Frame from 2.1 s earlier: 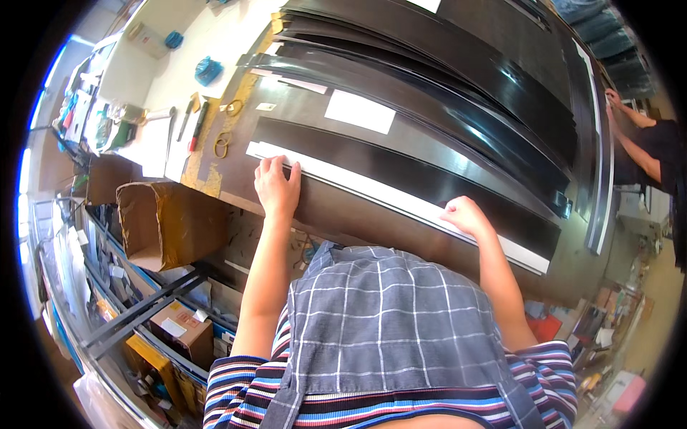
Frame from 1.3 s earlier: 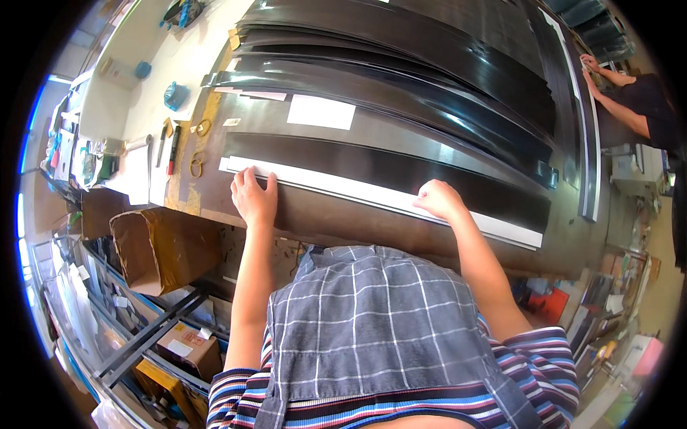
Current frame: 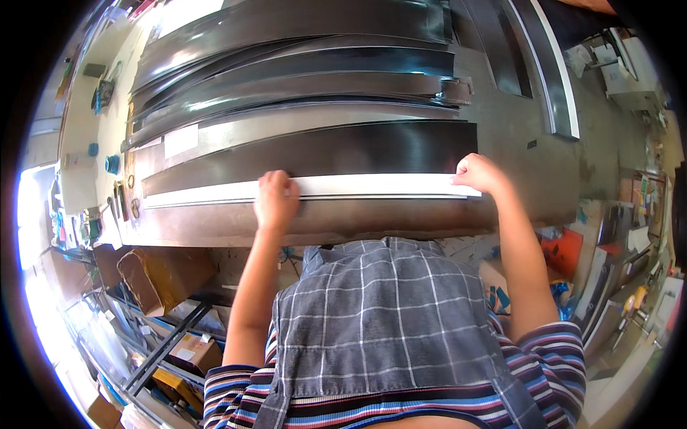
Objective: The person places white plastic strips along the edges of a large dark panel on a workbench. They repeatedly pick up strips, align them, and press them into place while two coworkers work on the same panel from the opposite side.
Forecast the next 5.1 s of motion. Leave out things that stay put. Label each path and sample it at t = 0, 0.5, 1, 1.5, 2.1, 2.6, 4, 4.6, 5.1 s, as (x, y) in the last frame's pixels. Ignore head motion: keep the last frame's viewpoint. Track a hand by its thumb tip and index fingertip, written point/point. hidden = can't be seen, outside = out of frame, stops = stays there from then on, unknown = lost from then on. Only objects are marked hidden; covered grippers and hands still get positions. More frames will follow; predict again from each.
long white plastic strip: (297, 187) (283, 189) (286, 194) (279, 197) (279, 197) (279, 197) hidden hidden hidden
wide glossy dark sheet: (284, 19) (284, 19) (284, 19) (284, 19) (276, 30) (296, 131) (257, 155) stops
long white plastic strip: hidden hidden hidden hidden hidden hidden (252, 139) (258, 173) (269, 167)
left hand: (291, 183)/(285, 186) (381, 188)/(358, 188) (379, 193)/(356, 192) (374, 187)/(355, 195) (361, 159)/(351, 171) (207, 146)/(221, 136) (272, 134)/(295, 123) (184, 164)/(193, 147) (201, 204)/(186, 195)
right hand: (453, 183)/(465, 182) (453, 185)/(464, 184) (474, 195)/(495, 189) (469, 56)/(464, 56) (421, 17)/(426, 14) (509, 147)/(521, 158) (459, 188)/(450, 171) (326, 158)/(330, 138) (263, 171)/(267, 167)

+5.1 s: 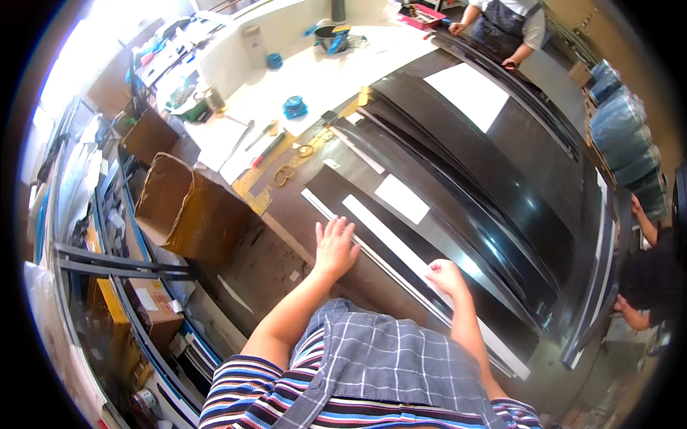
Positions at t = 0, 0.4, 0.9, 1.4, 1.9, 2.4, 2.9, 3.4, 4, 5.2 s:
long white plastic strip: (430, 276) (401, 261) (393, 258) (392, 257) (394, 260) (408, 273) (408, 280) stops
left hand: (357, 246)/(351, 225) (362, 255)/(357, 228) (360, 252)/(353, 225) (350, 239)/(342, 215) (327, 222)/(326, 206) (322, 218)/(324, 205) (321, 218)/(323, 204) (323, 218)/(321, 203) (418, 291)/(412, 285) (435, 305)/(430, 302)
right hand: (424, 274)/(427, 273) (403, 261)/(406, 261) (396, 260)/(398, 261) (397, 260)/(399, 262) (395, 260)/(397, 261) (432, 295)/(436, 298) (439, 302)/(444, 306) (439, 302)/(444, 305) (435, 299)/(440, 304) (477, 335)/(481, 337)

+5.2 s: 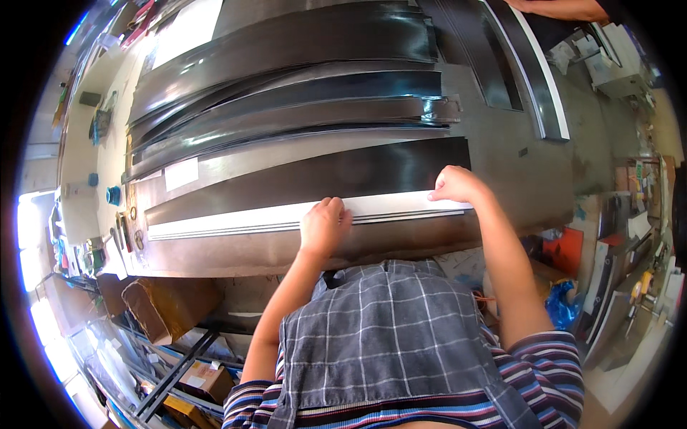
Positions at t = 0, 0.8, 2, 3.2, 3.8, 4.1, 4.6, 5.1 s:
long white plastic strip: (294, 214) (301, 211) (291, 229) hidden hidden hidden hidden hidden
wide glossy dark sheet: (279, 43) (279, 43) (277, 59) (306, 194) (270, 162) stops
long white plastic strip: hidden hidden hidden hidden (284, 124) (286, 122) (268, 123) (279, 166)
left hand: (345, 211)/(334, 215) (356, 211)/(334, 217) (350, 217)/(345, 221) (236, 219)/(219, 225) (323, 198)/(298, 179) (331, 157)/(313, 133) (338, 153)/(321, 134) (282, 156)/(297, 139)
right hand: (435, 199)/(445, 196) (459, 196)/(469, 197) (420, 20)/(413, 35) (469, 167)/(476, 173) (441, 101)/(434, 102) (444, 102)/(437, 104) (419, 113)/(415, 110) (454, 199)/(442, 182)

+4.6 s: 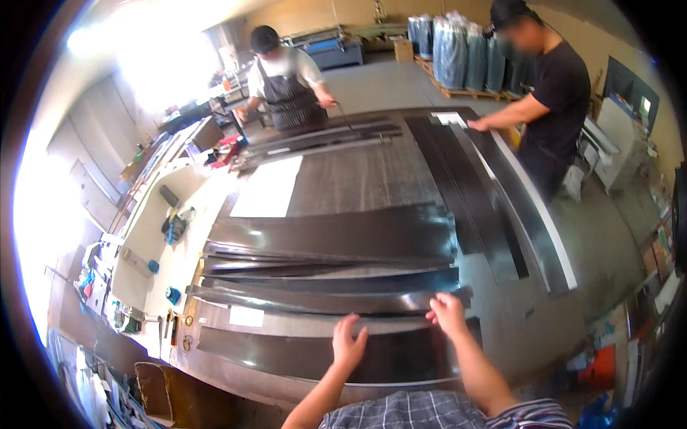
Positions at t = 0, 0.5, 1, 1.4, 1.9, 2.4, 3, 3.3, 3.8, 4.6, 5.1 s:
long white plastic strip: (317, 301) (319, 335) (341, 356) (318, 355) (308, 351) (282, 355) (281, 354) (282, 354) (291, 353) (283, 355) (293, 359)
left hand: (367, 333)/(355, 317) (323, 328)/(336, 318) (281, 334)/(285, 326) (248, 349)/(244, 344) (251, 357)/(239, 347) (243, 357)/(232, 347) stops
right hand: (430, 303)/(428, 300) (457, 367)/(449, 355) (439, 340)/(444, 320) (311, 354)/(315, 353) (308, 351)/(311, 349) (292, 353)/(296, 352) (293, 352)/(297, 351) (293, 352)/(296, 351) (291, 352)/(295, 351) (289, 353)/(294, 352) (353, 366)/(365, 364)

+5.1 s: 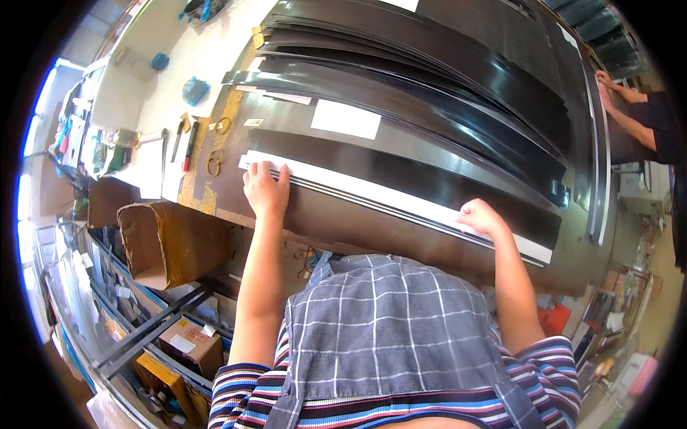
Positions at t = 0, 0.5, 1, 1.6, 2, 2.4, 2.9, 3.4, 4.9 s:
long white plastic strip: (393, 198) (395, 200) (391, 199) (408, 206) (427, 209) (423, 206) (447, 214) (452, 217) (433, 217)
left hand: (284, 168)/(270, 166) (283, 169)/(268, 165) (284, 170)/(268, 165) (407, 211)/(400, 208) (401, 202)/(388, 203) (385, 195)/(377, 196) (475, 229)/(466, 227) (475, 235)/(465, 229) (412, 223)/(408, 204)
right hand: (455, 221)/(463, 222) (452, 222)/(459, 222) (452, 222)/(460, 222) (446, 219)/(455, 223) (515, 250)/(520, 248) (520, 246)/(526, 247) (522, 247)/(526, 247) (530, 255)/(538, 257) (533, 261)/(547, 253)

